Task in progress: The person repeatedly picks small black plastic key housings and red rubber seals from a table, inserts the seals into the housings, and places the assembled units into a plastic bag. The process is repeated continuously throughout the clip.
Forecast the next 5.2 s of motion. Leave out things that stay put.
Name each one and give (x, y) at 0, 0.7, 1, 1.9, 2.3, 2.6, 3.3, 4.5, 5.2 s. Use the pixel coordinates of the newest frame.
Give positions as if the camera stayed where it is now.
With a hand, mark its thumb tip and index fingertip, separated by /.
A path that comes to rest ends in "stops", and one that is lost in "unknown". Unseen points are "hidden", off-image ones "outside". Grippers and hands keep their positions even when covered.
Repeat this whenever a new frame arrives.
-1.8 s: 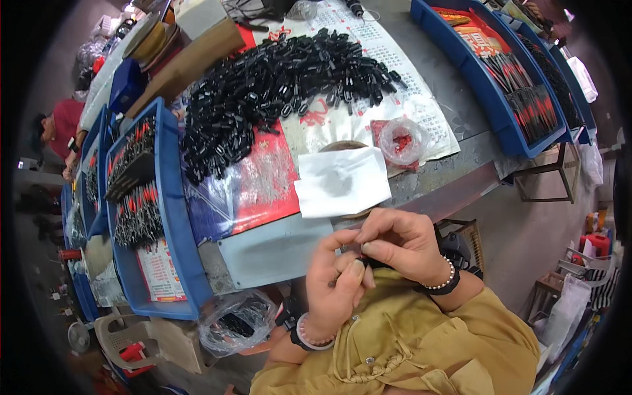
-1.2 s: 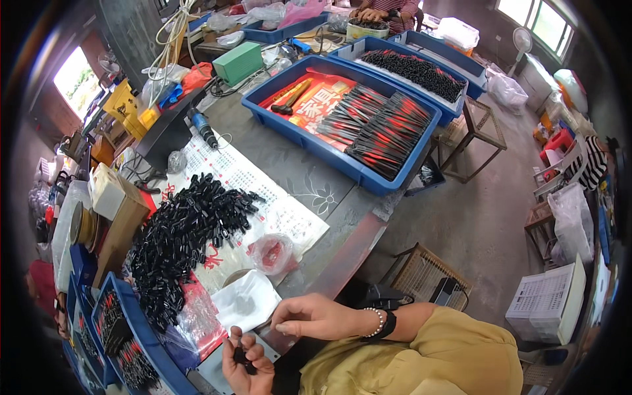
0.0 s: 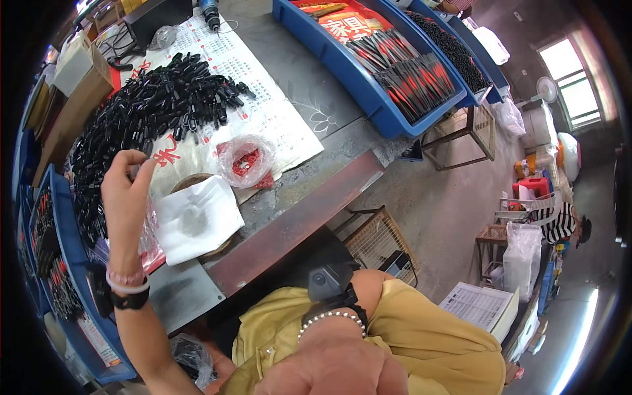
black plastic key housing: hidden hidden hidden (190, 315) (179, 310) (171, 303) hidden hidden (225, 329)
black plastic key housing: (133, 171) (172, 318) (211, 320) (206, 294) (199, 282) (192, 266) (189, 223) (223, 292) (230, 300)
small red rubber seal: hidden hidden hidden hidden hidden (253, 159) (261, 237) (222, 283) (231, 288)
left hand: (148, 162)/(143, 162) (190, 304)/(179, 298) (234, 303)/(217, 292) (212, 303)/(210, 282) (202, 293)/(197, 272) (191, 281)/(185, 264) (183, 235)/(184, 219) (228, 300)/(211, 293) (245, 307)/(219, 283)
right hand: outside (237, 363)/(196, 318) (228, 306)/(222, 294) (255, 159)/(259, 158) (263, 154)/(263, 144) (260, 161)/(257, 156) (271, 232)/(268, 231) (232, 289)/(225, 278) (238, 296)/(235, 288)

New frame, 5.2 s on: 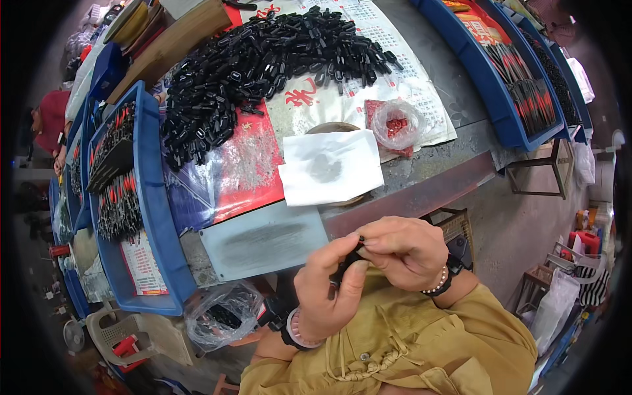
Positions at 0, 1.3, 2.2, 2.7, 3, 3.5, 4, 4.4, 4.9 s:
black plastic key housing: (354, 255) (350, 251) (269, 178) hidden hidden hidden hidden hidden hidden
black plastic key housing: hidden hidden hidden hidden (286, 85) (355, 224) (359, 247) (361, 260) (363, 272)
left hand: (363, 265)/(347, 235) (341, 247)/(345, 219) (273, 135)/(289, 144) (312, 83)/(302, 77) (302, 85)/(290, 83) (341, 218)/(363, 220) (344, 235)/(355, 231) (284, 265)/(298, 254) (321, 281)/(318, 274)
right hand: (362, 252)/(368, 244) (363, 230)/(352, 220) (402, 213)/(392, 210) (471, 198)/(466, 190) (438, 207)/(434, 199) (375, 209)/(358, 194) (376, 240)/(371, 232) (343, 227)/(338, 217) (371, 269)/(356, 270)

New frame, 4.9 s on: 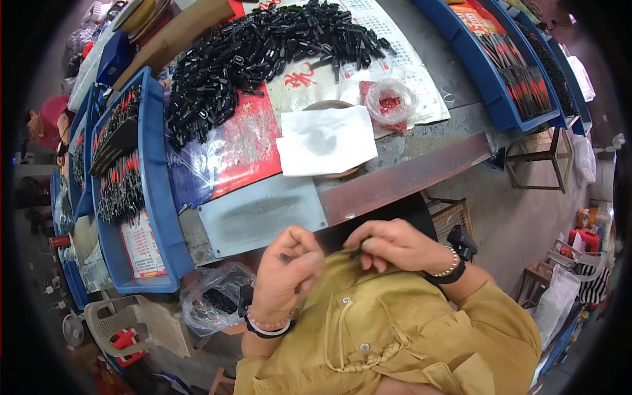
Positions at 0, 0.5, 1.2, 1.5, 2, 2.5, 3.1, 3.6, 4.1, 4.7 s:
black plastic key housing: (359, 249) (356, 227) (352, 232) (343, 242) (293, 234) (295, 234) (298, 234) (300, 189) (317, 146) (315, 167)
small red rubber seal: hidden hidden hidden hidden hidden hidden hidden hidden (396, 118) (377, 159)
left hand: (316, 253)/(313, 247) (346, 242)/(348, 221) (350, 244)/(347, 210) (345, 246)/(345, 228) (283, 218)/(302, 218) (303, 218)/(312, 216) (296, 235)/(299, 219) (296, 203)/(293, 184) (309, 158)/(316, 142) (306, 173)/(307, 157)
right hand: (367, 245)/(352, 248) (365, 226)/(348, 187) (367, 237)/(357, 221) (357, 238)/(347, 234) (379, 123)/(384, 120) (365, 111)/(368, 107) (379, 115)/(380, 110) (397, 102)/(399, 100) (405, 120)/(404, 115) (387, 160)/(384, 156)

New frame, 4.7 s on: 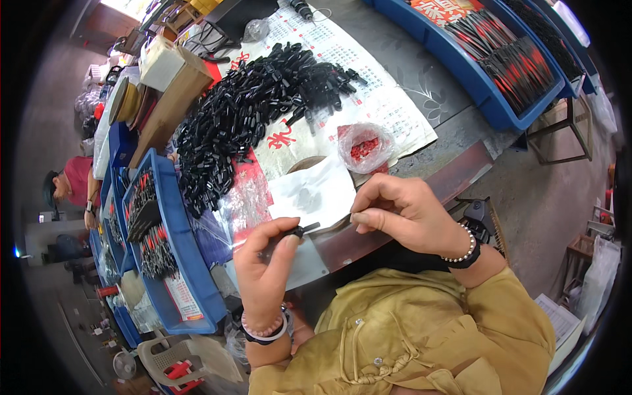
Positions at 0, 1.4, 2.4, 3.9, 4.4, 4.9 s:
black plastic key housing: (300, 230) (332, 270) (328, 272) (328, 265) (331, 280) (319, 290)
small red rubber seal: (352, 215) (333, 262) (326, 261) (328, 263) hidden hidden
left hand: (293, 238)/(292, 222) (339, 278)/(324, 253) (335, 282)/(317, 253) (320, 273)/(318, 252) (320, 268)/(332, 253) (304, 278)/(326, 262)
right hand: (361, 215)/(359, 210) (340, 268)/(340, 259) (332, 266)/(328, 258) (337, 252)/(324, 238) (335, 264)/(323, 260) (345, 209)/(339, 199)

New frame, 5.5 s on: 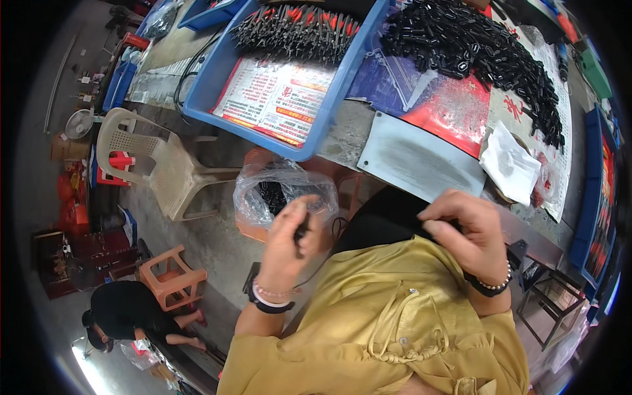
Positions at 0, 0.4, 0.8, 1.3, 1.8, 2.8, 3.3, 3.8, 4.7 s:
black plastic key housing: (534, 128) (534, 128) (534, 128) (534, 128) (534, 128) (534, 128) (534, 128) (532, 124) (484, 166)
left hand: (300, 206)/(313, 198) (247, 196)/(254, 192) (245, 203)/(247, 195) (416, 234)/(427, 222) (454, 259)/(466, 250) (459, 237)/(472, 231) (466, 218)/(479, 207) (538, 130)/(539, 122) (493, 163)/(495, 148)
right hand: (431, 226)/(427, 219) (348, 256)/(343, 246) (389, 239)/(387, 225) (565, 219)/(568, 211) (554, 198)/(555, 190) (540, 184)/(542, 178) (548, 191)/(550, 185) (549, 188)/(550, 184) (539, 180)/(541, 177)

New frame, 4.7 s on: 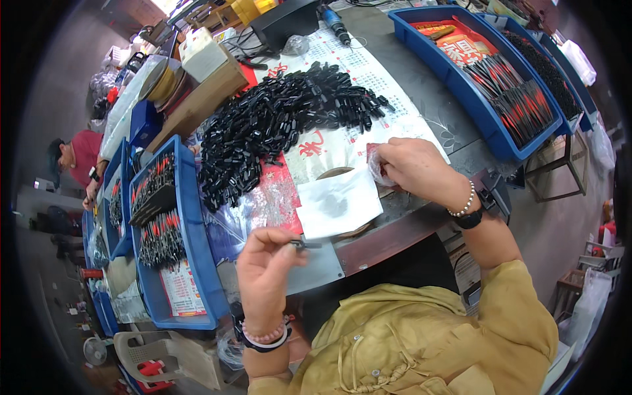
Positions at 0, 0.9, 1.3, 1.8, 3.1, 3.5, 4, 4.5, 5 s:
black plastic key housing: (300, 244) (334, 268) (336, 263) (347, 257) hidden (340, 260) (350, 273) (354, 277) (361, 276)
small red rubber seal: hidden (393, 156) (379, 182) (352, 256) (371, 222) (363, 229) (352, 255) (354, 266) (362, 262)
left hand: (291, 246)/(287, 231) (322, 275)/(331, 248) (324, 269)/(329, 247) (348, 267)/(346, 242) (323, 221)/(329, 203) (337, 271)/(338, 250) (350, 285)/(347, 271) (354, 286)/(350, 273) (367, 285)/(355, 256)
right hand: (389, 165)/(388, 160) (400, 156)/(401, 155) (386, 183)/(382, 175) (365, 253)/(355, 242) (381, 222)/(376, 220) (370, 229)/(364, 227) (357, 252)/(350, 250) (361, 268)/(357, 260) (366, 269)/(365, 261)

